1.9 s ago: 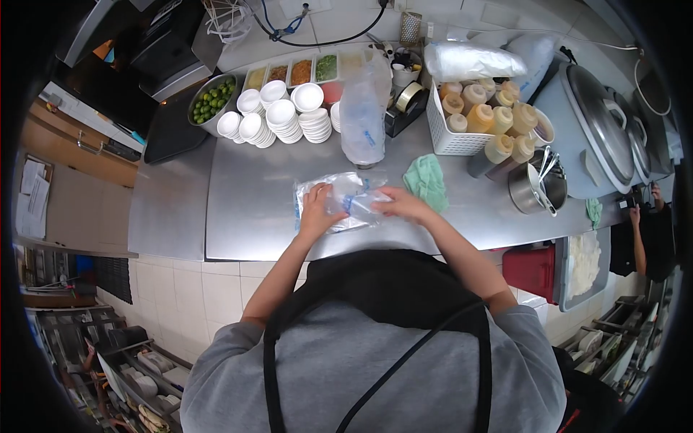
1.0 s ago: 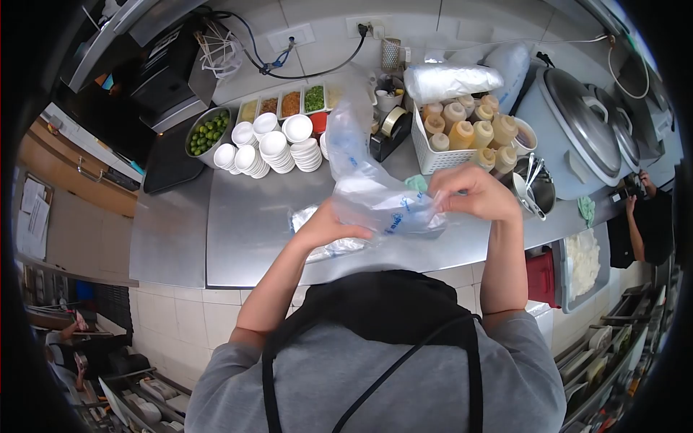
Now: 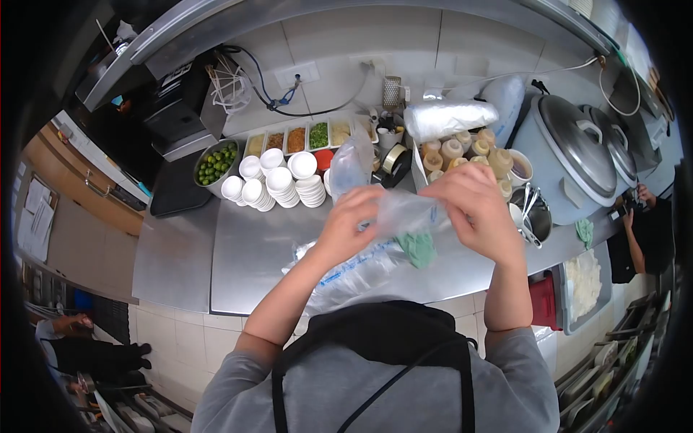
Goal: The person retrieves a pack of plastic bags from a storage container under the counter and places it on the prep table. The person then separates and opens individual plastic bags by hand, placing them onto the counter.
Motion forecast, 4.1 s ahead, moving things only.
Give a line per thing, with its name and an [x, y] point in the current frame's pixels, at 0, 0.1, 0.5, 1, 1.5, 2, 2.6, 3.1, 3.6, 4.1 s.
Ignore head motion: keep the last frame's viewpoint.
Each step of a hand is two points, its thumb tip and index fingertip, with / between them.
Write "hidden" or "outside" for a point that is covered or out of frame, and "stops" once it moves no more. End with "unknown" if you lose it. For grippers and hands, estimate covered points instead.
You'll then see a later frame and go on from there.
clear plastic bag with blue print: [406, 214] [409, 218] [394, 265] [346, 150] [346, 176] [346, 176] [346, 176] hidden hidden hidden
clear plastic bag with blue print: [357, 271] [357, 271] [357, 271] [357, 271] [357, 271] [343, 249] [334, 225] [321, 210] [337, 179] [342, 174]
left hand: [391, 228]/[390, 201] [392, 243]/[398, 226] [380, 227]/[387, 203] [325, 169]/[332, 164] [329, 218]/[332, 218] [348, 240]/[341, 231] [339, 253]/[354, 246] [299, 202]/[314, 189] [325, 200]/[332, 199] [302, 241]/[301, 240]
right hand: [447, 209]/[439, 204] [454, 200]/[450, 196] [394, 203]/[393, 182] [370, 158]/[360, 154] [385, 216]/[385, 218] [365, 244]/[367, 242] [394, 201]/[389, 199] [401, 168]/[382, 151] [373, 197]/[366, 196] [415, 233]/[419, 227]

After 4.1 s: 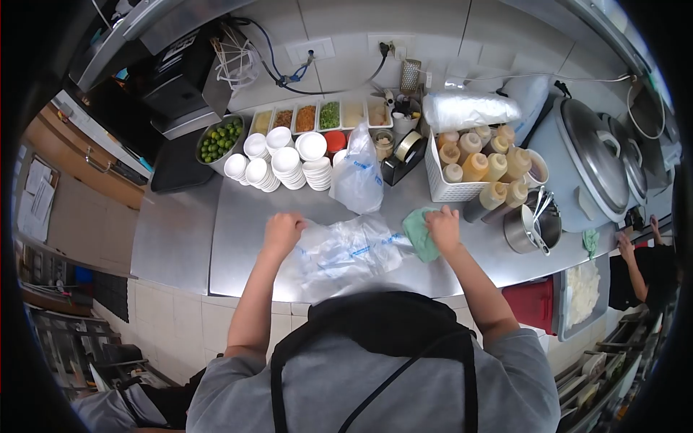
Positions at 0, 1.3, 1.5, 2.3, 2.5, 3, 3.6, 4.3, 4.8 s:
clear plastic bag with blue print: [352, 251] [374, 269] [366, 258] [361, 174] [362, 173] [362, 173] [362, 173] hidden hidden
clear plastic bag with blue print: hidden hidden hidden [365, 247] [365, 247] [368, 250] [380, 282] [338, 155] [363, 174]
left hand: [307, 229]/[306, 228] [347, 268]/[359, 252] [370, 246]/[373, 222] [343, 195]/[346, 190] [342, 202]/[344, 201] [356, 230]/[352, 230] [389, 258]/[392, 231] [330, 166]/[331, 156] [343, 191]/[344, 185]
right hand: [425, 226]/[429, 220] [394, 240]/[390, 227] [382, 227]/[376, 207] [384, 186]/[378, 188] [414, 211]/[412, 205] [389, 235]/[391, 227] [388, 237]/[385, 222] [376, 156]/[369, 152] [380, 175]/[373, 174]

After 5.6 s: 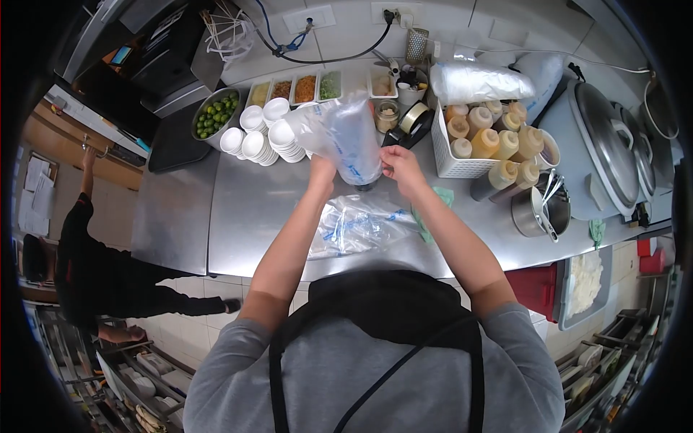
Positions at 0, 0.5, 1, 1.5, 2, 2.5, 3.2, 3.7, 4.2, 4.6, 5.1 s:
clear plastic bag with blue print: [366, 223] [366, 223] [381, 225] [419, 222] [377, 211] [455, 264] [303, 152] [352, 138] [350, 141] [352, 136] [349, 135]
left hand: [334, 145]/[334, 140] [336, 189]/[335, 188] [391, 226]/[387, 194] [405, 210]/[407, 190] [351, 205]/[351, 196] [361, 196]/[358, 172] [278, 122]/[295, 110] [335, 158]/[340, 153] [335, 167]/[336, 162] [340, 144]/[346, 141] [339, 186]/[337, 185]
right hand: [383, 155]/[384, 154] [433, 203]/[436, 202] [404, 211]/[408, 213] [445, 173]/[449, 167] [418, 176]/[411, 167] [472, 162]/[466, 154] [396, 92]/[380, 86] [380, 147]/[373, 142] [380, 156]/[375, 149] [375, 141]/[367, 143] [390, 179]/[391, 178]

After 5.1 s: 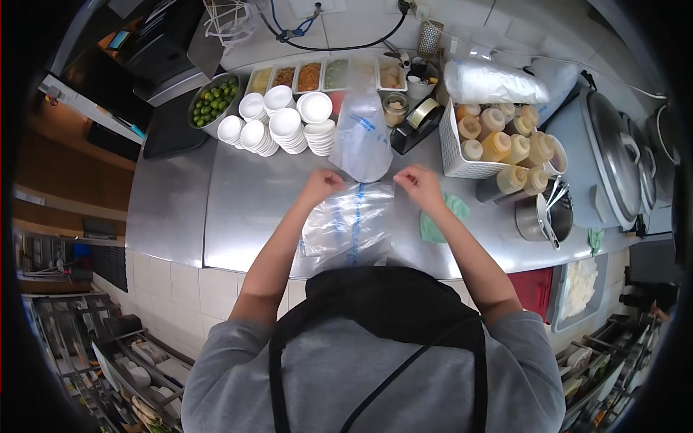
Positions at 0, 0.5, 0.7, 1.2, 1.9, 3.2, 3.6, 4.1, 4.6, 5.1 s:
clear plastic bag with blue print: [356, 222] [366, 227] [370, 244] [356, 74] [363, 135] [368, 133] [368, 133] hidden hidden hidden
clear plastic bag with blue print: hidden hidden hidden [356, 229] [356, 229] [385, 272] [343, 272] [357, 130] [373, 153] [373, 153]
clear plastic bag with blue print: hidden hidden hidden hidden hidden hidden hidden [316, 104] [314, 193] [369, 218]
left hand: [342, 181]/[341, 181] [352, 225]/[357, 219] [337, 217]/[364, 209] [317, 94]/[327, 92] [341, 170]/[341, 160] [337, 228]/[356, 205] [323, 176]/[335, 152] [334, 129]/[339, 123] [302, 200]/[299, 196] [334, 204]/[332, 198]
right hand: [397, 178]/[398, 176] [376, 195]/[379, 190] [383, 196]/[381, 189] [409, 103]/[393, 95] [396, 164]/[392, 158] [394, 195]/[396, 191] [405, 168]/[393, 149] [388, 139]/[379, 140] [410, 174]/[405, 169] [404, 194]/[403, 177]

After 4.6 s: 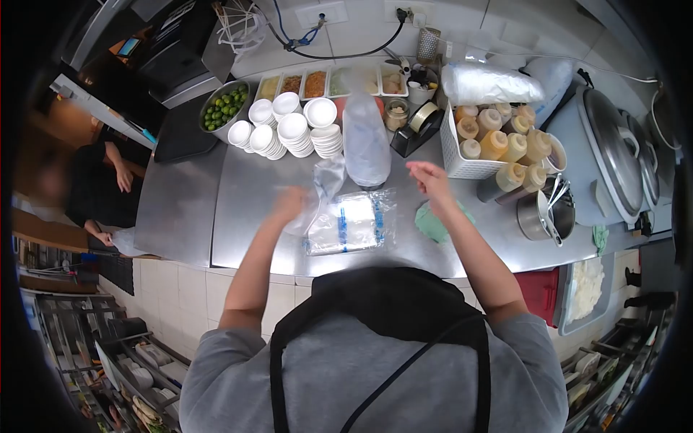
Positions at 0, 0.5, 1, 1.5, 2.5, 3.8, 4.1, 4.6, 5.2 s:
green cloth: [436, 221] [436, 221] [436, 221] [436, 221] [438, 220] [447, 241] [447, 241] [447, 241] [446, 234]
stack of folded plastic bags: [345, 223] [345, 223] [345, 223] [345, 223] [345, 223] [364, 218] [412, 206] [437, 204] [371, 228]
clear plastic pack wrapper: [369, 220] [369, 220] [369, 220] [369, 220] [369, 220] [353, 216] [393, 204] [363, 221] [363, 232]
clear plastic bag with blue print: [319, 193] [367, 203] [370, 234] [318, 131] [367, 144] stops
left hand: [308, 199]/[305, 196] [337, 195]/[334, 188] [336, 185]/[358, 169] [334, 119]/[331, 102] [338, 174]/[339, 174] [330, 203]/[320, 185] [335, 221]/[331, 207] [336, 210]/[340, 214] [319, 218]/[317, 218]
right hand: [411, 173]/[406, 168] [402, 185]/[400, 169] [391, 179]/[387, 171] [427, 90]/[408, 80] [419, 195]/[418, 186] [386, 213]/[389, 208] [444, 201]/[447, 195] [468, 198]/[466, 191] [426, 216]/[430, 204]

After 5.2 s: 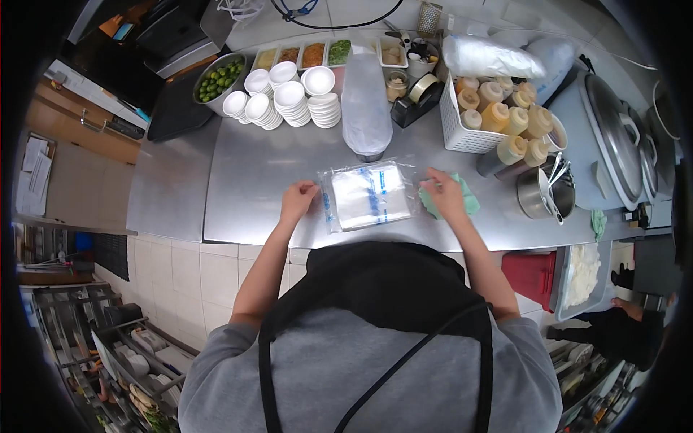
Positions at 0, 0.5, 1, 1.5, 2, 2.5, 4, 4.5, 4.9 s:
clear plastic bag with blue print: hidden [374, 196] [375, 209] [376, 212] [312, 71] [366, 107] hidden hidden hidden
clear plastic bag with blue print: hidden hidden hidden hidden hidden hidden [320, 109] [365, 106] [365, 110]
left hand: [315, 187]/[313, 187] [358, 196]/[357, 189] [369, 212]/[369, 202] [359, 183]/[375, 153] [328, 61]/[340, 54] [340, 135]/[344, 135] [340, 84]/[338, 57] [344, 123]/[349, 118] [344, 138]/[351, 135]
right hand: [425, 185]/[430, 173] [405, 189]/[404, 177] [390, 199]/[392, 194] [389, 160]/[384, 154] [397, 52]/[384, 49] [397, 137]/[394, 134] [426, 55]/[407, 46] [393, 118]/[384, 117] [395, 125]/[387, 120]

